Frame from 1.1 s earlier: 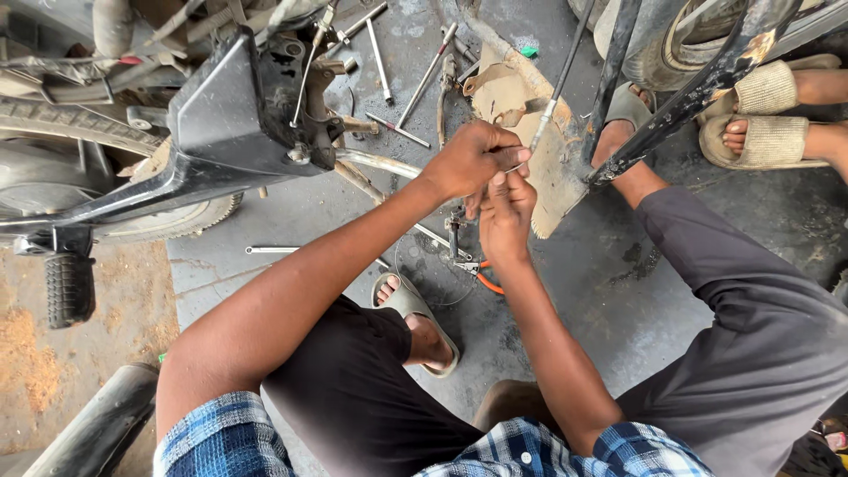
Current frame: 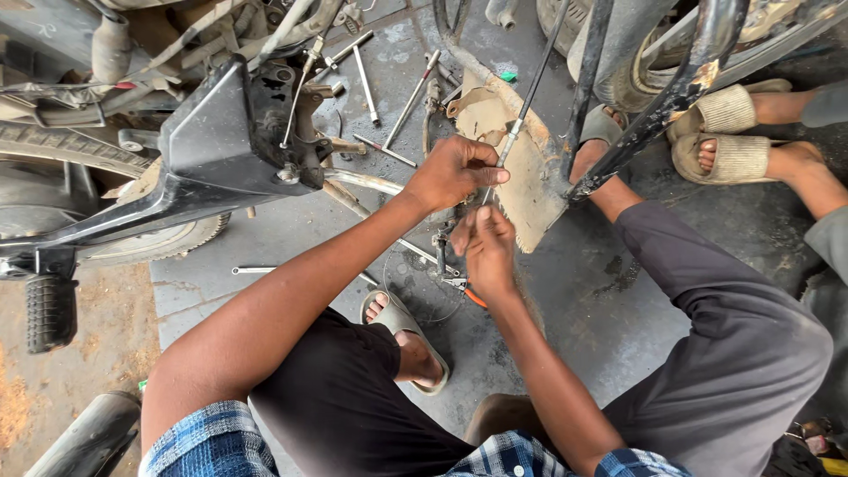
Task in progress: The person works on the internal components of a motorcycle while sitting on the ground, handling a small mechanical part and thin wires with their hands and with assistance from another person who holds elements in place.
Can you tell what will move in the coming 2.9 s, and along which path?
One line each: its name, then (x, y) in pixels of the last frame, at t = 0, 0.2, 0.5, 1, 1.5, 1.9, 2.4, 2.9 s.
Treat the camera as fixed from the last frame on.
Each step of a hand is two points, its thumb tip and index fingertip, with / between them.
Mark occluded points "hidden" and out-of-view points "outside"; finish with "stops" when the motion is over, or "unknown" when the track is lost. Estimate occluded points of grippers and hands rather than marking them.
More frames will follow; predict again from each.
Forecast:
left hand: (505, 177)/(484, 182) (507, 179)/(485, 185) (506, 176)/(486, 182) (511, 174)/(494, 183) (518, 180)/(500, 187) (518, 185)/(493, 191) (525, 185)/(495, 192) (507, 183)/(497, 165)
right hand: (487, 206)/(472, 222) (484, 209)/(471, 223) (490, 200)/(478, 218) (507, 194)/(496, 212) (510, 197)/(499, 212) (492, 219)/(487, 240) (498, 207)/(488, 225) (461, 226)/(443, 235)

